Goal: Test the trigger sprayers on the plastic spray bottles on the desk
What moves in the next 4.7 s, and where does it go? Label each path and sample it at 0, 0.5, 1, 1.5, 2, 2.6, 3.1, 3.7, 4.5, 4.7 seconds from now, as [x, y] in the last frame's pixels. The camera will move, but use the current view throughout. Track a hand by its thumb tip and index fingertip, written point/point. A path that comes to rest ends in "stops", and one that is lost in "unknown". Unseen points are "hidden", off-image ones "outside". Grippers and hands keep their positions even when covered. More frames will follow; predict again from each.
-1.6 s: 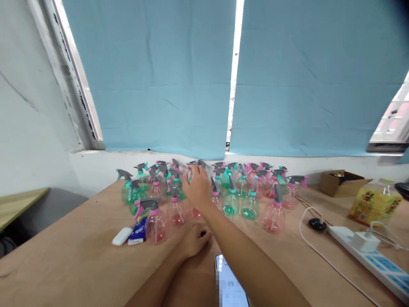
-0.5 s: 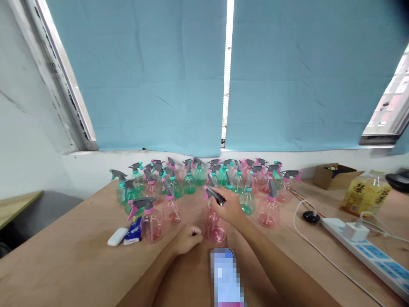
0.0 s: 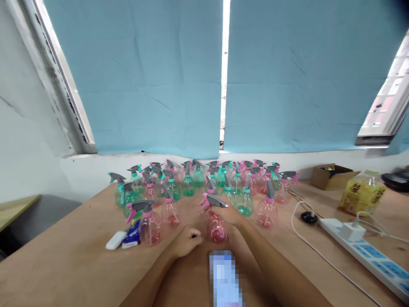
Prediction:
pink spray bottle: [216, 223] [218, 223] [217, 223] [217, 223] [216, 223] [207, 220] [190, 209] [189, 203] stops
pink spray bottle: [210, 189] [210, 189] [210, 189] [210, 189] [210, 189] [210, 189] [210, 189] [209, 203] [218, 215] [217, 216]
left hand: [202, 241]/[194, 247] [205, 237]/[196, 245] [204, 238]/[196, 246] [204, 238]/[195, 246] [203, 238]/[194, 244] [206, 235]/[204, 249] [201, 231]/[204, 236] [200, 222]/[200, 216] [199, 221]/[200, 215] [200, 224]/[202, 219]
right hand: [212, 211]/[203, 207] [214, 211]/[205, 208] [214, 211]/[204, 207] [213, 211]/[204, 209] [212, 211]/[204, 208] [201, 206]/[198, 199] [187, 199]/[191, 186] [205, 188]/[201, 176] [217, 201]/[211, 192] [215, 205]/[207, 200]

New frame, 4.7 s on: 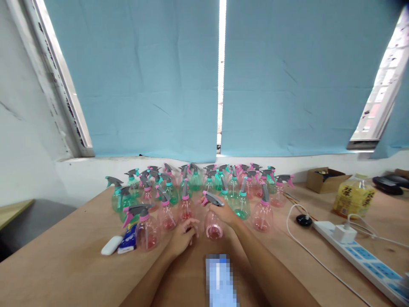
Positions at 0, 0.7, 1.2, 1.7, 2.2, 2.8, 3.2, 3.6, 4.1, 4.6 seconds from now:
pink spray bottle: [213, 220] [214, 225] [213, 225] [213, 224] [212, 225] [208, 215] [205, 208] stops
green spray bottle: [224, 192] [224, 192] [224, 192] [224, 192] [224, 192] [224, 192] [224, 192] [224, 192] [224, 203] [227, 216]
left hand: [197, 228]/[199, 223] [198, 230]/[200, 229] [199, 230]/[201, 230] stops
right hand: [212, 209]/[204, 204] [211, 212]/[207, 213] [211, 212]/[208, 213] [209, 212]/[206, 212] [209, 212]/[204, 212] [205, 197]/[208, 190] [202, 191]/[206, 183] [206, 185]/[211, 174] [223, 190]/[225, 177] [225, 200]/[225, 192]

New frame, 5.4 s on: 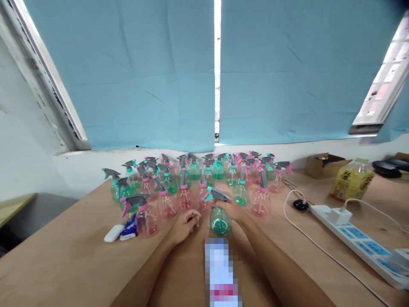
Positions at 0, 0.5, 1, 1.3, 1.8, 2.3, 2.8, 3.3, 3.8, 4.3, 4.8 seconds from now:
green spray bottle: [219, 217] [219, 216] [219, 215] [219, 215] [219, 212] [220, 198] [219, 193] [219, 187] stops
right hand: [214, 204]/[212, 204] [213, 205]/[209, 203] [213, 205]/[206, 201] [213, 205]/[207, 202] [212, 200]/[212, 201] [219, 197]/[225, 180] [219, 192]/[224, 180] [220, 193]/[225, 181] [232, 186]/[236, 176] [234, 188]/[237, 186] [235, 190]/[244, 182]

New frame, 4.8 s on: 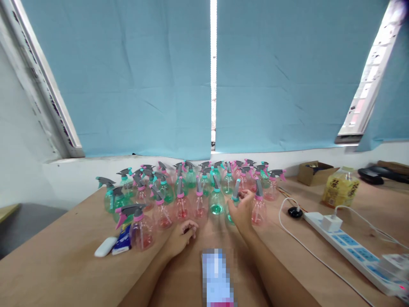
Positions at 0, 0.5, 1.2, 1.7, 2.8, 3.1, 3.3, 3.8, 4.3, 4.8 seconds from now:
green spray bottle: [233, 206] [225, 219] [215, 227] [215, 227] [215, 228] [215, 228] [214, 227] [234, 208] [235, 202] [235, 202]
right hand: [232, 199]/[241, 191] [223, 203]/[220, 197] [209, 214]/[204, 212] [208, 213]/[204, 213] [207, 213]/[203, 210] [207, 212]/[203, 210] [207, 211]/[203, 210] [232, 199]/[239, 189] [232, 196]/[243, 184] [252, 190]/[265, 179]

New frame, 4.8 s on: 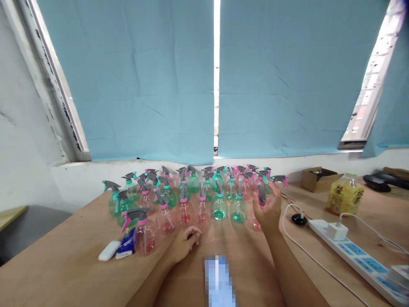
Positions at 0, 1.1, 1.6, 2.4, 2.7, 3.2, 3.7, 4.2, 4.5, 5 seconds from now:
pink spray bottle: [259, 213] [257, 217] [228, 230] [215, 226] [215, 226] [215, 226] [214, 226] [213, 227] [220, 227] [259, 226]
right hand: [255, 196]/[268, 185] [254, 200]/[255, 194] [223, 218]/[222, 219] [211, 216]/[204, 211] [210, 216]/[203, 211] [210, 214]/[206, 213] [209, 214]/[205, 211] [208, 213]/[206, 211] [217, 211]/[214, 209] [257, 213]/[260, 204]

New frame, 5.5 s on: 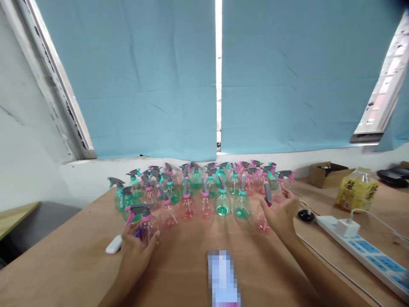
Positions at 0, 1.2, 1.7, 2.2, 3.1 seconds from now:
right hand: [263, 198]/[282, 188] [206, 213]/[201, 210] [212, 212]/[204, 209] stops

